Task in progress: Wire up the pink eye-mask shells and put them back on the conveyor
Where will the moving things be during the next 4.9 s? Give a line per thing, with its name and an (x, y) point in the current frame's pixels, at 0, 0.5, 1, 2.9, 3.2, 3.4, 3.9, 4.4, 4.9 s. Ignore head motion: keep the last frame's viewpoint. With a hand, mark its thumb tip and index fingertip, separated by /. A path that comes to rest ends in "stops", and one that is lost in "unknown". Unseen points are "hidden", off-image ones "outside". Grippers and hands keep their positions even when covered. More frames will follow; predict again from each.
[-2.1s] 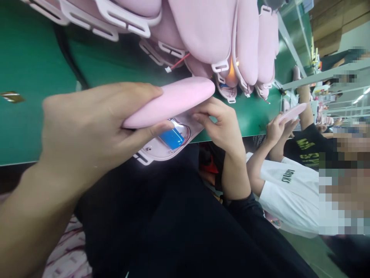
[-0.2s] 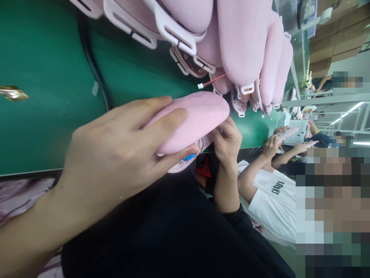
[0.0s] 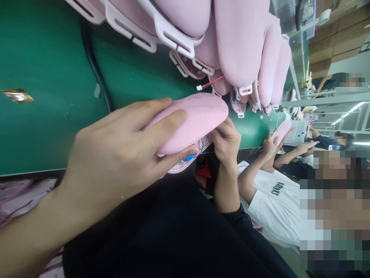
pink eye-mask shell: (190, 127) (188, 127) (186, 126) (266, 128) stops
pink eye-mask shell: hidden hidden hidden hidden (211, 129) (202, 132) (204, 122) (202, 136) (203, 129)
right hand: (207, 125)/(205, 127) (208, 125)/(206, 129) (209, 131)/(201, 128) (274, 148)/(268, 140) unknown

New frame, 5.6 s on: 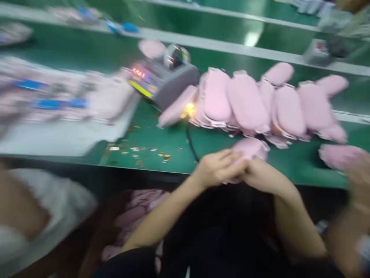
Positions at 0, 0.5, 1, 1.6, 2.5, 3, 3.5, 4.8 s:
pink eye-mask shell: (249, 153) (232, 158) (232, 157) (232, 155) (237, 156) stops
left hand: (241, 173)/(249, 166) (217, 153)/(224, 146) (215, 153)/(224, 146) (214, 156)/(223, 149) (217, 159)/(229, 152) stops
right hand: (240, 172)/(233, 176) (225, 169)/(222, 166) (226, 167)/(222, 167) (225, 165)/(225, 165) (232, 166)/(229, 167) (229, 165)/(228, 165) (235, 162)/(236, 166) (237, 167)/(230, 167)

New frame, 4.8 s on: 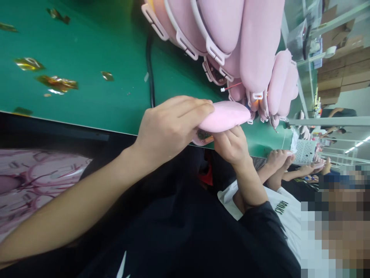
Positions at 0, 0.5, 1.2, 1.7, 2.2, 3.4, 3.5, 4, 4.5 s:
pink eye-mask shell: (223, 119) (222, 119) (227, 130) (227, 119) (235, 122) (233, 124) (229, 122) (226, 120) (224, 117)
left hand: (197, 118)/(215, 109) (199, 113)/(213, 106) (231, 119)/(220, 119) (222, 115)/(215, 103) (219, 117)/(214, 99) (223, 113)/(230, 104) (220, 109)/(230, 99) (214, 112)/(235, 106) (209, 110)/(229, 104)
right hand: (214, 133)/(204, 131) (209, 138)/(202, 136) (214, 161)/(208, 154) (175, 138)/(170, 140) (189, 148)/(186, 140) (209, 142)/(206, 137) (208, 135)/(206, 135) (215, 131)/(212, 129) (212, 131)/(211, 131)

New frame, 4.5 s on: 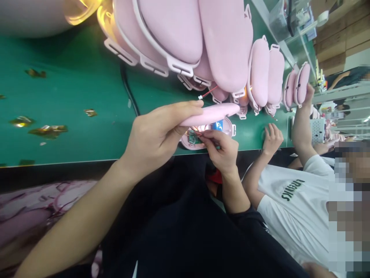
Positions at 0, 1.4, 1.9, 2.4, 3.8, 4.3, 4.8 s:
pink eye-mask shell: (208, 123) (207, 121) (206, 121) (207, 120) (236, 139) (277, 144) (291, 138)
left hand: (188, 122)/(204, 112) (188, 125)/(203, 112) (188, 125)/(202, 112) (188, 125)/(205, 112) (190, 152)/(213, 131) (238, 144)/(254, 134) (254, 105)/(267, 89)
right hand: (202, 137)/(200, 137) (203, 137)/(200, 138) (207, 139)/(199, 140) (205, 137)/(198, 138) (201, 152)/(218, 132) (236, 154)/(249, 148) (203, 172)/(209, 164)

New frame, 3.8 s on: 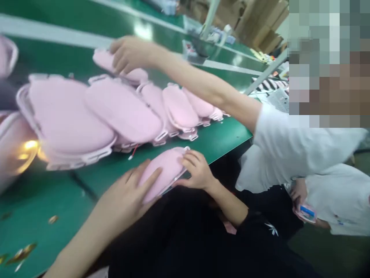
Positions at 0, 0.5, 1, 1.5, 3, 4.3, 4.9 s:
pink eye-mask shell: (165, 171) (223, 143) (238, 129) (238, 129) hidden hidden hidden
pink eye-mask shell: (180, 107) (180, 107) (181, 105) (178, 176) (163, 165) stops
left hand: (153, 194)/(159, 169) (205, 158)/(212, 142) (190, 126)/(191, 110) (151, 204)/(177, 189) (143, 173)/(145, 162) (142, 173)/(146, 165) (142, 175)/(147, 167)
right hand: (172, 185)/(176, 161) (208, 167)/(214, 155) (198, 196)/(197, 186) (212, 179)/(213, 172) (163, 179)/(162, 181) (167, 173)/(160, 178) (170, 181)/(160, 181)

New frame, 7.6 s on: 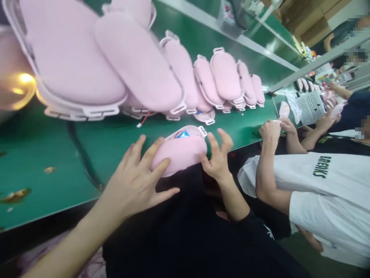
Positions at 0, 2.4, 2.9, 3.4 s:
pink eye-mask shell: (179, 151) (239, 125) (239, 125) hidden
pink eye-mask shell: hidden hidden (164, 162) (153, 158)
right hand: (199, 154)/(201, 137) (206, 173)/(200, 170) (197, 152)/(192, 150) (178, 156)/(175, 161)

